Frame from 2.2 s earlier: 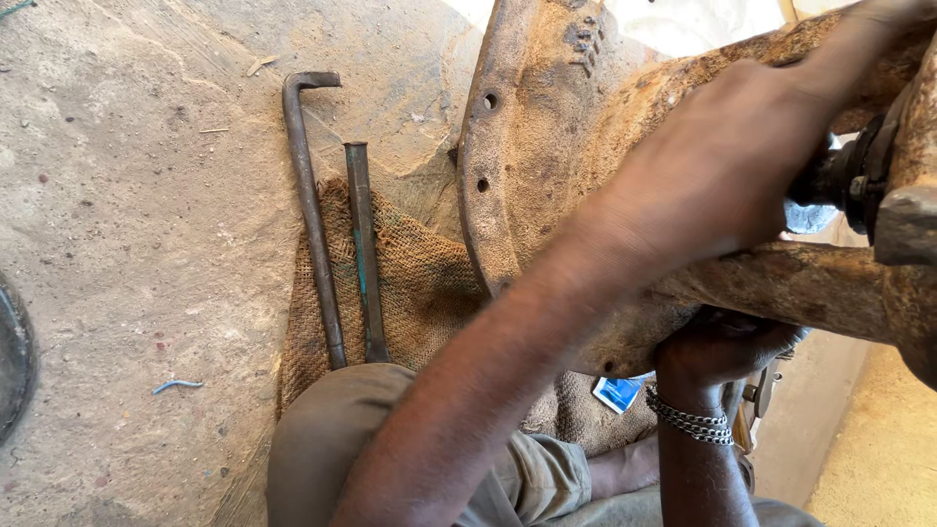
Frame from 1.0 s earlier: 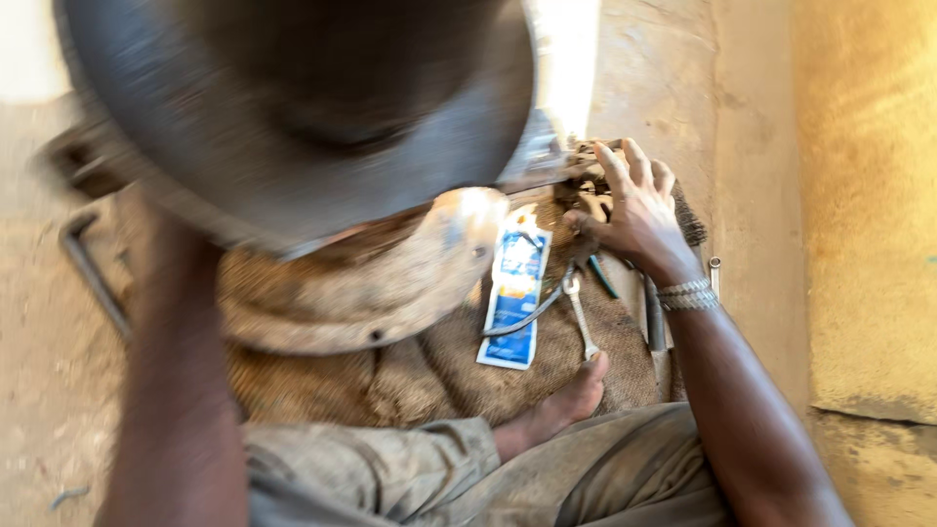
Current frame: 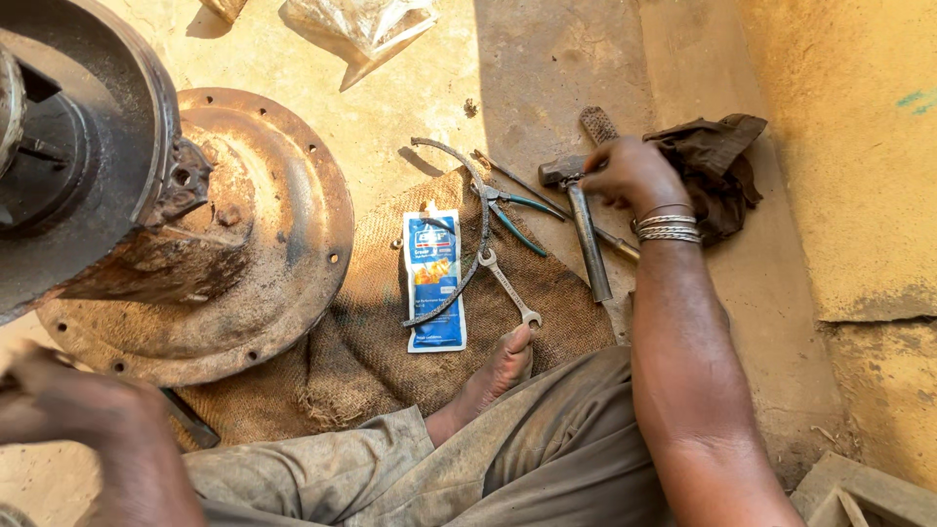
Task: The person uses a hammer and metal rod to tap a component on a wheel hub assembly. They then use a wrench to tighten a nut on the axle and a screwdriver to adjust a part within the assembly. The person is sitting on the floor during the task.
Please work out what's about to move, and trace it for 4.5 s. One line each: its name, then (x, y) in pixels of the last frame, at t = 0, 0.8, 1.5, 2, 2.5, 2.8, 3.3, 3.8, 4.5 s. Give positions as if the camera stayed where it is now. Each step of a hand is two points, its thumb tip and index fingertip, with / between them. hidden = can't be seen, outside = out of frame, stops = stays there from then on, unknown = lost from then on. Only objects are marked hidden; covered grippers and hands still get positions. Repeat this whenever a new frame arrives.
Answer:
L-shaped steel rod: (66, 401) (66, 401) (55, 333) (135, 376) outside hidden (345, 196) (365, 232) (277, 335)
steel chisel with teal paint: (190, 419) (190, 419) (161, 364) (79, 424) outside outside (356, 388) (451, 260) (482, 167)
left hand: (220, 330)/(192, 322) (186, 398)/(178, 397) (206, 338)/(217, 350) (137, 376)/(169, 368) (82, 412)/(142, 365) (259, 506)/(236, 417) (386, 293)/(424, 270) (398, 309)/(429, 298) (275, 362)/(336, 362)
right hand: (590, 183)/(598, 170) (492, 289)/(507, 283) (246, 371)/(243, 354) (225, 353)/(235, 336) (24, 470)/(26, 344) (235, 453)/(244, 427) (382, 323)/(353, 320) (481, 238)/(430, 242) (471, 145)/(462, 115)

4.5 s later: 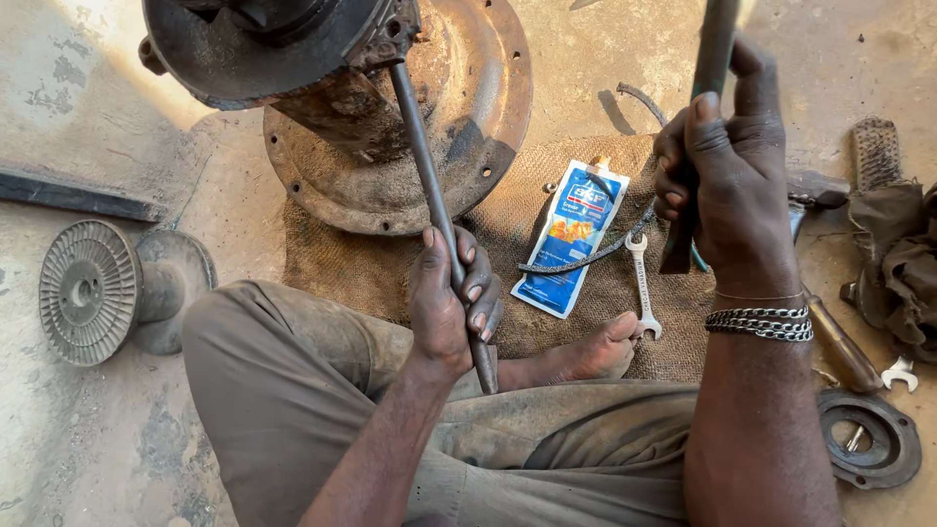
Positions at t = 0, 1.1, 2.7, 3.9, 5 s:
L-shaped steel rod: (435, 205) (461, 184) (476, 165) (499, 143) (731, 185)
steel chisel with teal paint: (700, 124) (564, 125) hidden (655, 110) (770, 195)
small metal nut: (549, 187) (549, 187) (549, 187) (549, 187) (577, 190)
left hand: (419, 233)/(463, 259) (445, 210)/(487, 247) (451, 177)/(501, 203) (513, 179)/(536, 211) (666, 304)/(653, 299)
right hand: (696, 101)/(703, 66) (521, 122)/(530, 123) (726, 40)/(683, 47) (636, 127)/(653, 133) (585, 187)/(587, 188)

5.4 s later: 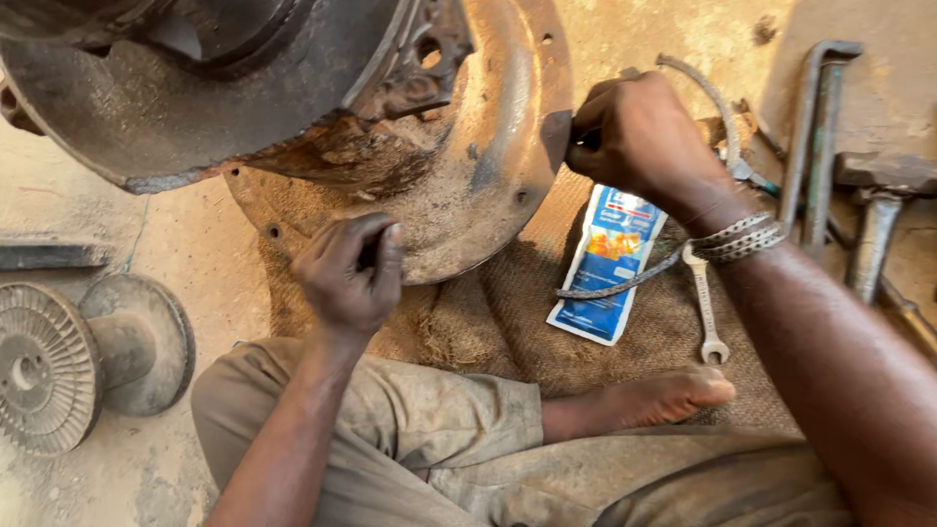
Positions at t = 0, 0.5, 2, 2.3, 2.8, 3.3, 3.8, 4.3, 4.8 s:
silver open-ended wrench: (704, 303) (704, 303) (704, 303) (704, 303) (704, 303) (719, 300) outside outside (538, 13)
left hand: (399, 219)/(395, 216) (408, 225)/(402, 232) (408, 226)/(401, 226) (411, 224)/(399, 227) (409, 217)/(401, 217) (430, 194)/(417, 187) (361, 142)/(383, 8) (281, 180)/(290, 94) (318, 162)/(312, 87)
right hand: (569, 148)/(572, 146) (472, 99)/(481, 80) (373, 109)/(407, 69) (364, 111)/(405, 71) (391, 67)/(419, 29) (689, 261)/(711, 248) outside outside (497, 23)/(449, 33)

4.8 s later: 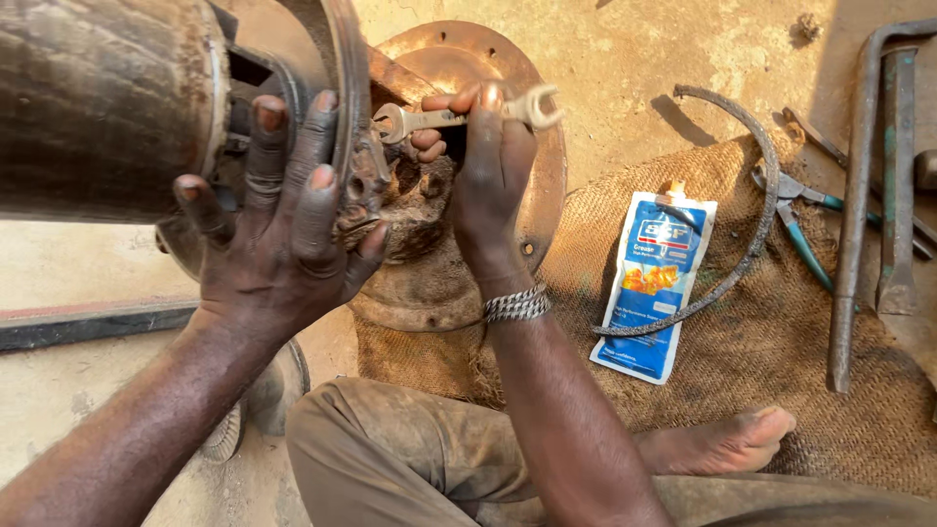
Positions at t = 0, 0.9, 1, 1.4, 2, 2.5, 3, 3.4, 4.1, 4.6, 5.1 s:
silver open-ended wrench: (468, 114) (465, 143) (446, 110) (439, 162) (433, 125) (428, 108) (432, 118) (469, 163) (461, 104) (423, 204) (440, 193)
left hand: (365, 233)/(323, 196) (388, 210)/(339, 168) (385, 219)/(335, 181) (369, 232)/(319, 198) (363, 245)/(316, 177) (342, 250)/(298, 156) (354, 244)/(312, 168) (364, 244)/(311, 189) (355, 241)/(320, 191) (349, 245)/(319, 171) (350, 241)/(308, 163)
right hand: (490, 97)/(452, 113) (504, 126)/(464, 134) (478, 92)/(449, 114) (431, 131)/(395, 138) (422, 107)/(389, 134) (427, 92)/(397, 119) (454, 101)/(421, 127) (489, 172)/(444, 168) (468, 81)/(435, 109) (415, 193)/(387, 195) (418, 178)/(390, 182)

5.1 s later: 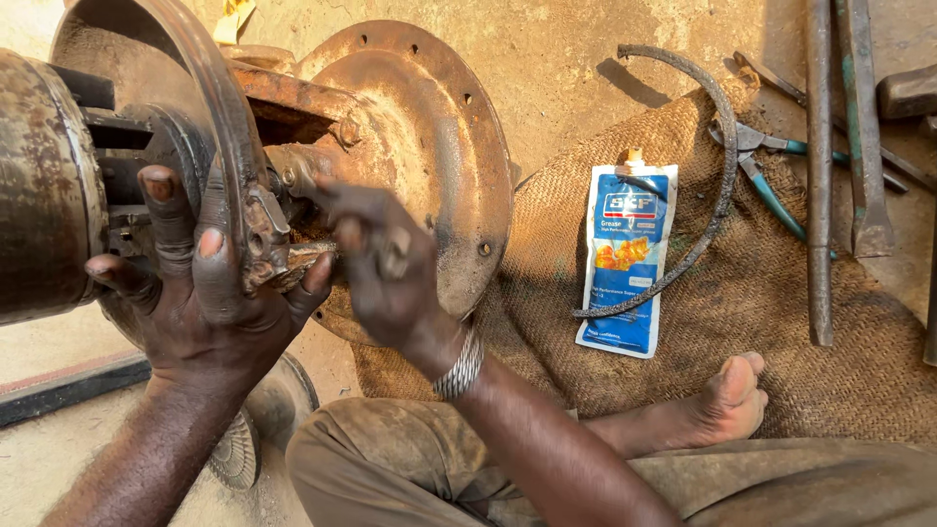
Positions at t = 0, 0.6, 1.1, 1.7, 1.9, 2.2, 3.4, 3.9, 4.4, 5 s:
silver open-ended wrench: (348, 220) (347, 123) (355, 126) (343, 122) (350, 212) (352, 126) (539, 175) (339, 330) (289, 190) (322, 165)
left hand: (310, 262)/(235, 198) (309, 266)/(218, 246) (312, 261)/(241, 205) (316, 258)/(232, 240) (310, 266)/(231, 219) (307, 263)/(215, 244) (451, 327)/(379, 284) (339, 306)/(304, 287) (282, 183)/(270, 179) (308, 159)/(320, 159)
right hand: (335, 200)/(318, 205) (363, 84)/(338, 117) (378, 96)/(350, 129) (364, 88)/(338, 127) (346, 209)/(330, 206) (378, 94)/(349, 125) (588, 155)/(555, 150) (210, 414)/(216, 317) (576, 215)/outside (639, 207)/outside

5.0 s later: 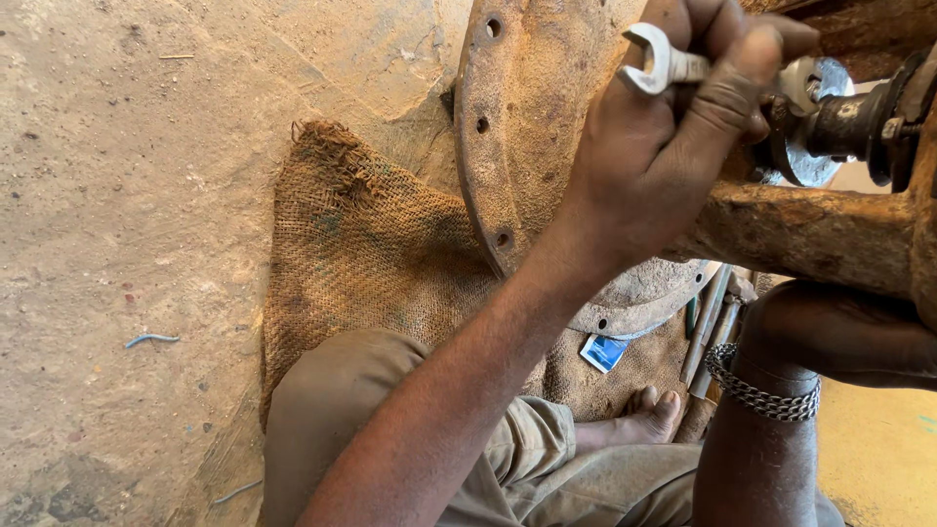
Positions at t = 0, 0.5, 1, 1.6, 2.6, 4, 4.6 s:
silver open-ended wrench: (717, 70) (700, 72) (829, 3) (693, 101) outside (798, 6) (692, 123)
left hand: (748, 60)/(740, 71) (709, 75)/outside outside (710, 98)/(690, 94) outside outside (653, 114)/(667, 114)
right hand: (923, 345)/outside (923, 337)/outside (921, 328)/outside (925, 325)/outside (917, 319)/outside (910, 305)/outside (899, 288)/outside

